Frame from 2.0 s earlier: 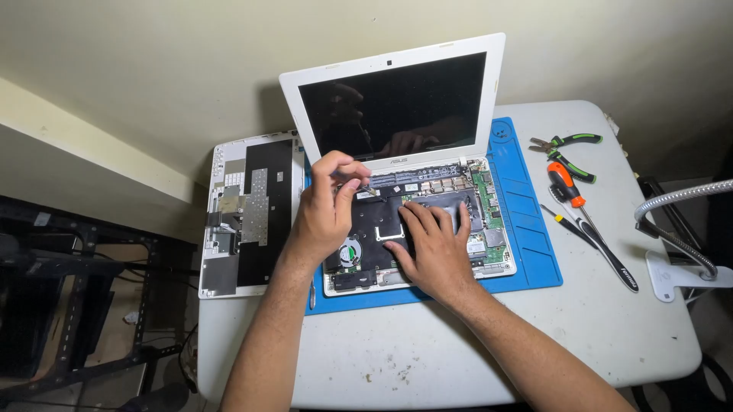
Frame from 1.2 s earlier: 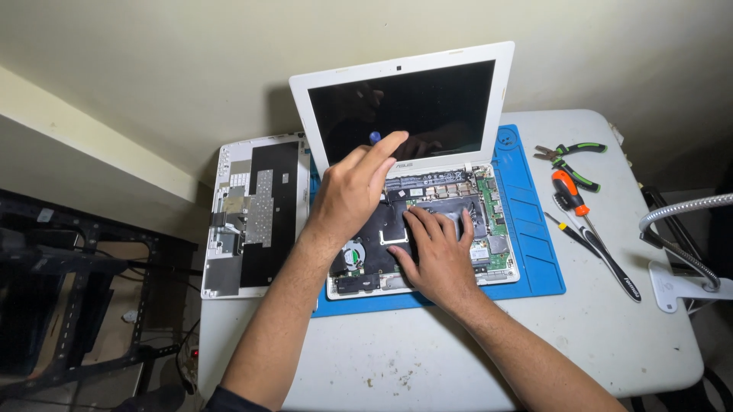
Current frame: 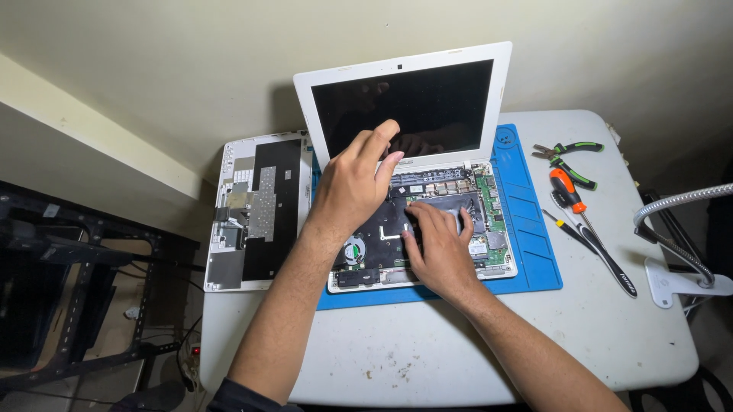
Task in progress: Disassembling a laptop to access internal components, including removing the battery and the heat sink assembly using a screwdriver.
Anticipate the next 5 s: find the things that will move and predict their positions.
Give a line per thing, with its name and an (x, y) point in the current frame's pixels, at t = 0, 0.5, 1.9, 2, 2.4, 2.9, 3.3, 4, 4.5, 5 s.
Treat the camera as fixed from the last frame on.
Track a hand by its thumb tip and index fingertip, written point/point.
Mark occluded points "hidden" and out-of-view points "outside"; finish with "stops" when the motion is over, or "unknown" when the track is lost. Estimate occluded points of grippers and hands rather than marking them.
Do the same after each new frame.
precision screwdriver with blue cap: (386, 157) (385, 162) (393, 187) (392, 188) (391, 188) (364, 170) (330, 190) (358, 183) (358, 198) (356, 211)
left hand: (400, 156)/(400, 128) (398, 163)/(398, 134) (397, 161)/(406, 146) (397, 163)/(407, 150) (393, 163)/(403, 141) (365, 152)/(347, 134) (318, 181)/(298, 172) (354, 171)/(348, 156) (324, 184)/(306, 167) (319, 201)/(302, 192)
right hand: (405, 234)/(408, 211) (403, 234)/(406, 212) (400, 237)/(406, 212) (400, 238)/(406, 211) (398, 239)/(405, 213) (404, 233)/(414, 209) (401, 234)/(409, 211) (395, 240)/(404, 210) (411, 224)/(420, 205) (421, 219)/(418, 215)

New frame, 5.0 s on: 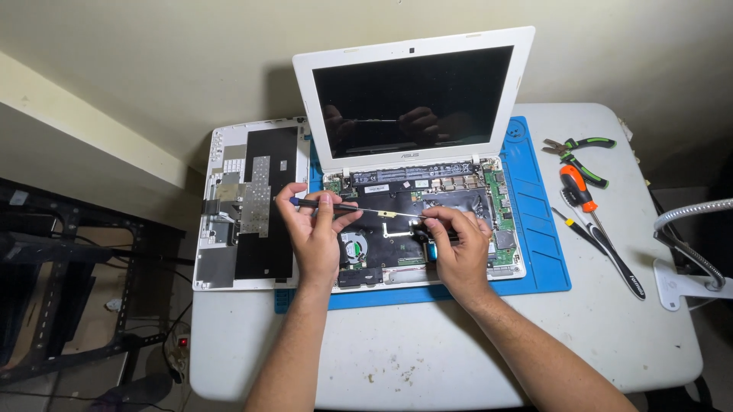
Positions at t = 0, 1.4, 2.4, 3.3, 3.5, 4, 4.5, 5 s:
precision screwdriver with blue cap: (360, 209) (359, 207) (327, 200) (329, 200) (328, 200) (316, 198) (317, 291) (342, 297)
long black laptop battery: (411, 174) (411, 174) (411, 174) (411, 171) (412, 171) (415, 177) (433, 193) (413, 176)
left hand: (320, 198)/(301, 187) (318, 201)/(298, 192) (291, 204)/(281, 210) (292, 203)/(281, 209) (291, 204)/(280, 209) (276, 199)/(268, 200) (345, 214)/(354, 213) (370, 228)/(380, 222)
right hand: (429, 219)/(426, 215) (415, 228)/(433, 208) (389, 200)/(388, 178) (390, 177)/(387, 168) (380, 192)/(388, 171) (401, 189)/(391, 181) (417, 229)/(403, 231) (418, 204)/(404, 201)

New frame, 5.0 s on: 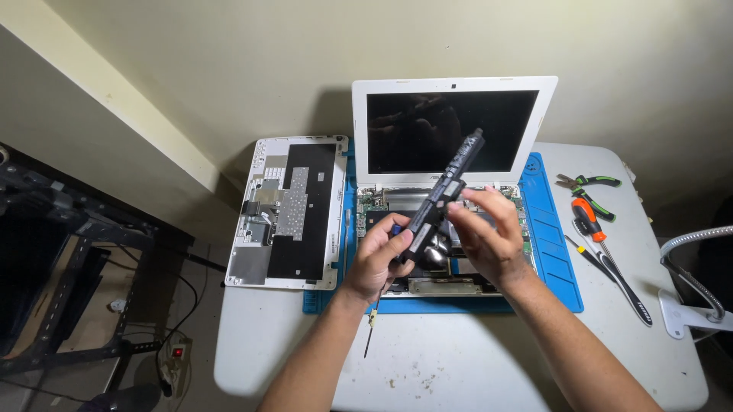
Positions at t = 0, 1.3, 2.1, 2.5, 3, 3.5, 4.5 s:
precision screwdriver with blue cap: (379, 295) (300, 210) (285, 216) (348, 215) (362, 184) (364, 186) (384, 175)
long black laptop battery: (441, 195) (311, 176) (312, 178) (332, 171) stops
left hand: (410, 233)/(417, 230) (307, 201)/(302, 199) (302, 194)/(297, 212) (320, 186)/(301, 175) (342, 177)/(323, 158) (353, 177)/(344, 158) (392, 169)/(385, 146)
right hand: (455, 215)/(448, 208) (444, 257)/(446, 243) (450, 246)/(449, 241) stops

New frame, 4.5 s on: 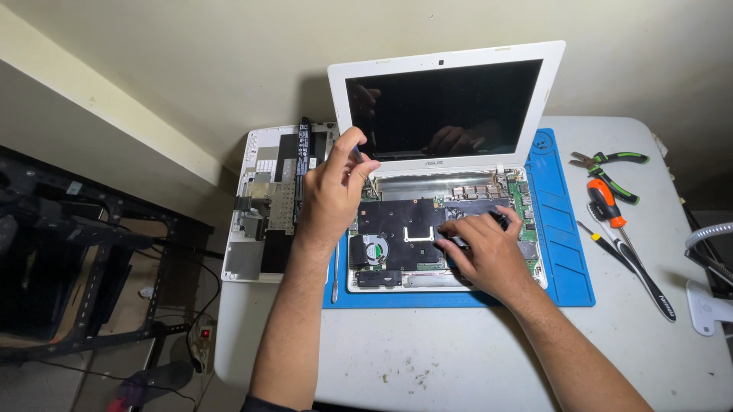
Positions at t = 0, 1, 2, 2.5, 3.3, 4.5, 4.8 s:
black heat sink plate: (400, 229) (400, 229) (400, 229) (400, 229) (404, 222) (605, 156) (572, 159)
left hand: (373, 161)/(363, 137) (365, 162)/(369, 133) (378, 168)/(378, 136) (375, 167)/(374, 134) (364, 165)/(362, 130) (371, 173)/(363, 144) (374, 173)/(366, 142)
right hand: (440, 242)/(443, 230) (444, 240)/(450, 219) (435, 248)/(447, 213) (426, 269)/(435, 218) (444, 239)/(439, 238) (625, 179)/(632, 175) (589, 180)/(604, 170)

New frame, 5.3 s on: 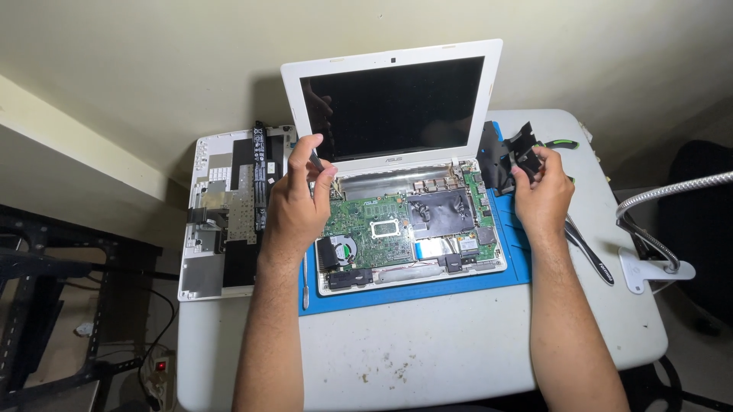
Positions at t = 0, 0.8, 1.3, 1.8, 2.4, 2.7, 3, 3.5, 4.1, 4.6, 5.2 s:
precision screwdriver with blue cap: (324, 172) (333, 163) (330, 157) (331, 159) (327, 158) (300, 171) (297, 175) (314, 189) (305, 182) (277, 170) (286, 171)
left hand: (329, 171)/(318, 139) (337, 164)/(341, 126) (336, 159)/(335, 121) (343, 159)/(335, 121) (346, 156)/(331, 122) (284, 151)/(242, 126) (287, 158)/(252, 135) (298, 168)/(272, 160) (270, 155)/(256, 143) (273, 165)/(251, 140) (280, 164)/(261, 139)
right hand: (518, 170)/(537, 152) (468, 183)/(487, 157) (391, 253)/(387, 222) (390, 252)/(387, 222) (391, 252)/(389, 220) (397, 241)/(395, 217) stops

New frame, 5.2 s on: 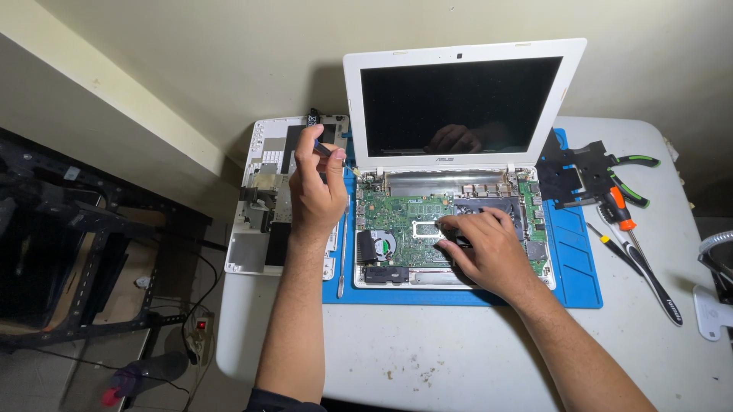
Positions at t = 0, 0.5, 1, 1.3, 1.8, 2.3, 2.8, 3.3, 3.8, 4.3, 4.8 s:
precision screwdriver with blue cap: (339, 161) (360, 151) (360, 144) (350, 139) (374, 135) (369, 137) (364, 138) (363, 139) (365, 140) (366, 138) (358, 141)
left hand: (335, 153)/(320, 128) (357, 143)/(363, 115) (380, 137)/(366, 103) (361, 132)/(358, 110) (371, 133)/(386, 96) (387, 130)/(380, 96) (375, 133)/(367, 101) (373, 131)/(368, 97) (380, 135)/(379, 100) (377, 135)/(377, 99) (373, 134)/(362, 105)

